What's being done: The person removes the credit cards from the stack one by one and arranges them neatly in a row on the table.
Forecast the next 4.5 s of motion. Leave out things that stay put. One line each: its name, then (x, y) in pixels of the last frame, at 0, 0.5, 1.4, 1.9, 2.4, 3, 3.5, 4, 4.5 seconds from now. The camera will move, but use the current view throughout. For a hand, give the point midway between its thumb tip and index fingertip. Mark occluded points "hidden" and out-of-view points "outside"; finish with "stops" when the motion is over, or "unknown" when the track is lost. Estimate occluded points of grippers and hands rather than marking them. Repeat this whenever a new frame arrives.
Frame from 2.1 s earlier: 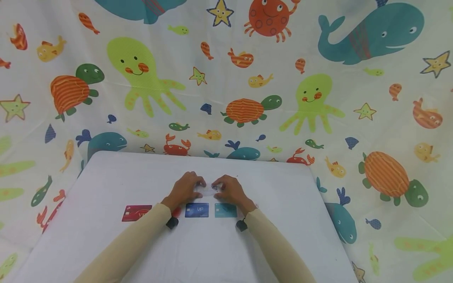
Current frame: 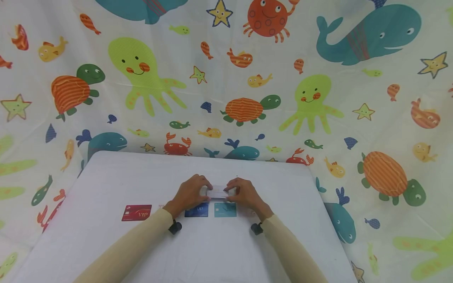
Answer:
white card: (218, 192) (222, 193) (231, 195) (235, 196) (241, 198) (246, 200) (251, 203) (254, 204) (258, 205)
left hand: (208, 194) (213, 195) (222, 196) (226, 197) (232, 200) (237, 202) (241, 204) (244, 206) (247, 206)
right hand: (220, 194) (225, 195) (231, 198) (236, 199) (242, 201) (247, 203) (252, 205) (257, 207) (260, 207)

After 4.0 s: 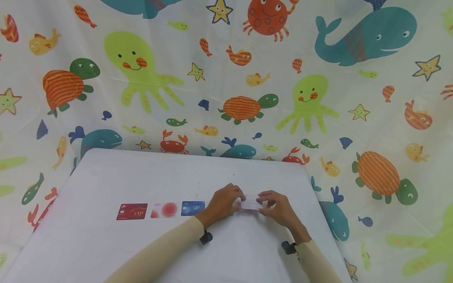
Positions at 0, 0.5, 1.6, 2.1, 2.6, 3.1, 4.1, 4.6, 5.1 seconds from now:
white card: (251, 203) (255, 204) (262, 206) (266, 206) (266, 207) stops
left hand: (241, 204) (244, 205) (252, 207) (255, 209) (256, 209) stops
right hand: (254, 205) (257, 205) (263, 209) (266, 210) stops

